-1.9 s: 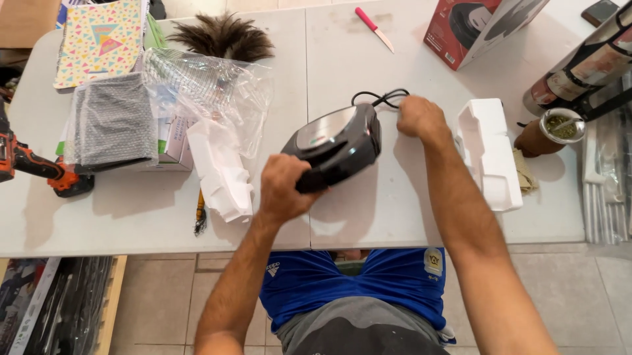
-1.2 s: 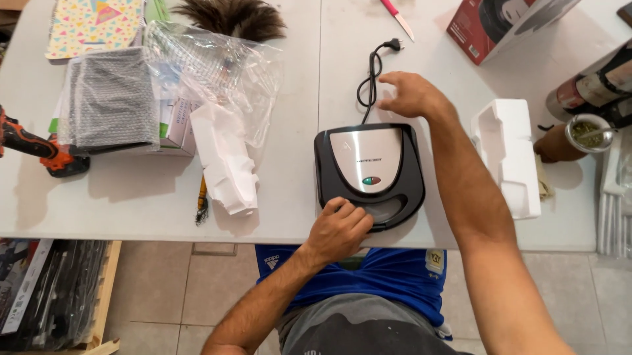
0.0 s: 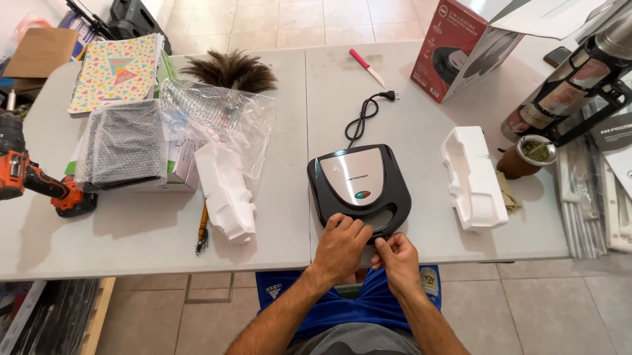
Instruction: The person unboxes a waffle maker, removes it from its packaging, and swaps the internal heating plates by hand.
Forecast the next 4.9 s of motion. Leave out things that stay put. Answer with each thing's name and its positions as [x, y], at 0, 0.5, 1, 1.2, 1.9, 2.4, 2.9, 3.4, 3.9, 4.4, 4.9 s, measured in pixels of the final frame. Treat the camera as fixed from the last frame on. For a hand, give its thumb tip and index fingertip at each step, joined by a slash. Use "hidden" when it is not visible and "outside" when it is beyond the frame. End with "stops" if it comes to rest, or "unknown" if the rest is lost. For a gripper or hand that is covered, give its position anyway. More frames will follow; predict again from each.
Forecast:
black and silver waffle maker: [358, 191] [358, 190] [363, 187] [365, 185] [358, 163] [357, 163] [351, 166] [350, 164] [350, 163] stops
left hand: [360, 237]/[363, 239] [377, 235]/[366, 234] [376, 207]/[369, 203] [361, 128]/[353, 133] [352, 71]/[340, 84] [341, 79]/[335, 74] [314, 205]/[306, 194] [320, 211]/[307, 187] stops
right hand: [376, 237]/[385, 246] [387, 237]/[387, 231] [400, 224]/[414, 213] [391, 225]/[402, 209] [387, 233]/[396, 214] [384, 233]/[395, 214] [397, 215]/[402, 191] [393, 210]/[394, 184] [393, 210]/[393, 184] [391, 208]/[394, 182] [390, 204]/[399, 182]

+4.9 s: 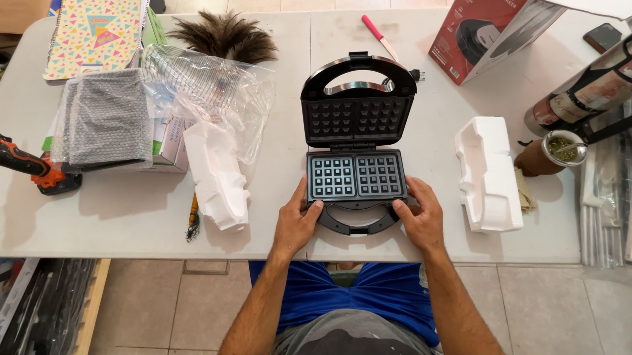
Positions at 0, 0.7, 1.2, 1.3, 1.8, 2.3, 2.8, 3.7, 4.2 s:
black waffle plate: [355, 177] [363, 176] [355, 185] [353, 199] [438, 175] [447, 176] [442, 191] [528, 205] [587, 215]
white foam packing insert: [489, 174] [489, 174] [489, 174] [489, 174] [489, 174] [489, 174] [489, 174] [485, 154] [250, 134]
left hand: [316, 202]/[304, 179] [314, 201]/[307, 178] [305, 203]/[306, 188] [298, 202]/[304, 190] [303, 206]/[319, 187] [304, 209]/[317, 196] [350, 221]/[356, 210] [458, 231]/[452, 205] [276, 176]/[264, 156]
right hand: [397, 201]/[409, 178] [411, 201]/[417, 179] [402, 211]/[414, 184] [407, 214]/[415, 186] [451, 219]/[454, 213] [467, 216]/[466, 208] [474, 233]/[469, 225] unknown

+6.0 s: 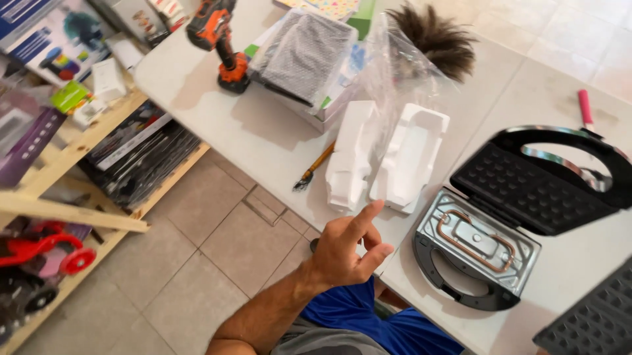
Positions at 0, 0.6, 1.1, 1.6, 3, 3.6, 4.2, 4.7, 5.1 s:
black and silver waffle maker: [499, 212] [499, 212] [499, 212] [499, 212] [493, 217] [492, 223] [496, 223] [491, 223] [493, 218]
black waffle plate: hidden [579, 307] [592, 310] [588, 315] stops
black waffle plate: [528, 192] [528, 192] [528, 192] [528, 192] [528, 192] [528, 192] [526, 196] [514, 196] [518, 194]
left hand: [389, 244]/[382, 202] [415, 275]/[416, 263] [421, 272]/[421, 263] [425, 265]/[427, 256] [487, 138]/[487, 126] [483, 139]/[487, 129] [481, 147]/[480, 128] [483, 155]/[480, 128] [469, 169]/[464, 139]

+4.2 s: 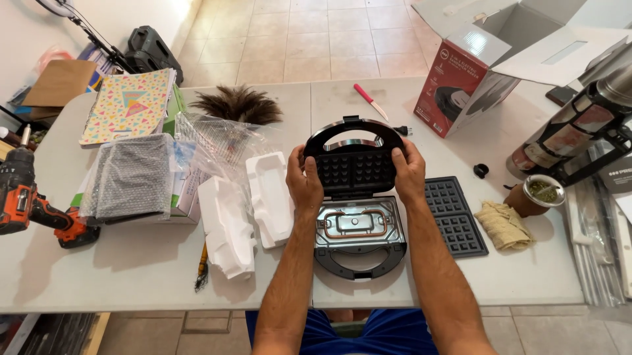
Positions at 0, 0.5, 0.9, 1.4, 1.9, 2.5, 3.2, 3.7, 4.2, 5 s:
black waffle plate: [355, 171] [352, 175] [352, 172] [358, 180] [377, 243] [463, 294] [447, 207] [440, 215] stops
bubble wrap sleeve: [130, 179] [130, 179] [130, 179] [130, 179] [130, 179] [130, 179] [130, 179] [130, 179] [143, 169] [144, 175]
left hand: [308, 158]/[302, 146] [313, 163]/[303, 146] [315, 176]/[298, 159] [311, 198]/[305, 180] [333, 213]/[338, 207] [412, 250]/[413, 221] [327, 283]/[324, 256] [228, 238]/[224, 227] [126, 218]/[129, 207] [110, 162]/[108, 165]
right hand: [395, 149]/[392, 138] [392, 143]/[390, 133] [396, 172]/[406, 154] [396, 193]/[410, 168] [445, 242]/[435, 234] [480, 322]/[441, 260] [427, 220]/[464, 189] [441, 225]/[463, 207] [408, 252]/[413, 244] [152, 210]/[169, 195]

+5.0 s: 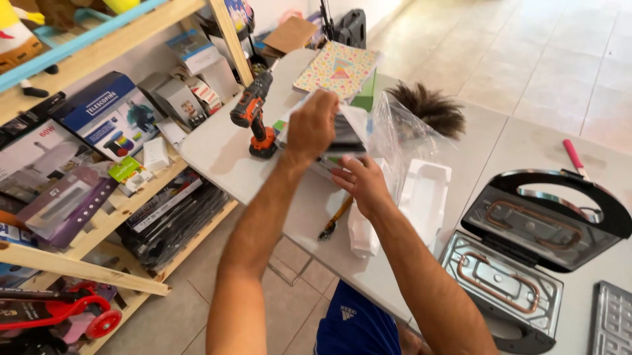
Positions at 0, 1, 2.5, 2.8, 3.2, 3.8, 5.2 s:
bubble wrap sleeve: [336, 128] [516, 332] [394, 158] stops
triangle sandwich plate: hidden [527, 335] [543, 329] [542, 304] [489, 270] [486, 269] [513, 302]
triangle sandwich plate: hidden hidden hidden hidden [552, 321] [465, 272] [408, 315]
left hand: [339, 108]/[335, 109] [470, 294]/[474, 275] [418, 120]/[424, 94] [500, 313]/[486, 266] [478, 301]/[489, 299] [474, 304]/[472, 285] [396, 299]/[408, 294]
right hand: [343, 158]/[351, 153] outside outside/[577, 354] outside/[583, 340] [539, 329]/[580, 308] [498, 343]/[542, 277] outside/[556, 292]

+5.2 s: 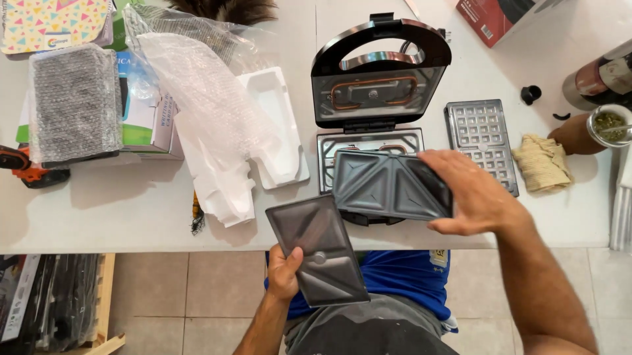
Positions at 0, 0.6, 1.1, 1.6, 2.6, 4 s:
triangle sandwich plate: [392, 184] [374, 164] [373, 161] [372, 159] [370, 156] [370, 161]
triangle sandwich plate: [317, 250] [321, 223] [329, 219] [329, 217] [243, 164] [250, 132]
left hand: [297, 247]/[309, 229] [307, 215]/[322, 200] [318, 207]/[315, 169] [316, 202]/[320, 172] [237, 162]/[225, 139] [324, 181]/[325, 177]
right hand: [428, 222]/[421, 151] [406, 206]/[398, 141] [410, 190]/[433, 147] [410, 185]/[428, 159] [405, 177]/[425, 152] [427, 179]/[426, 163]

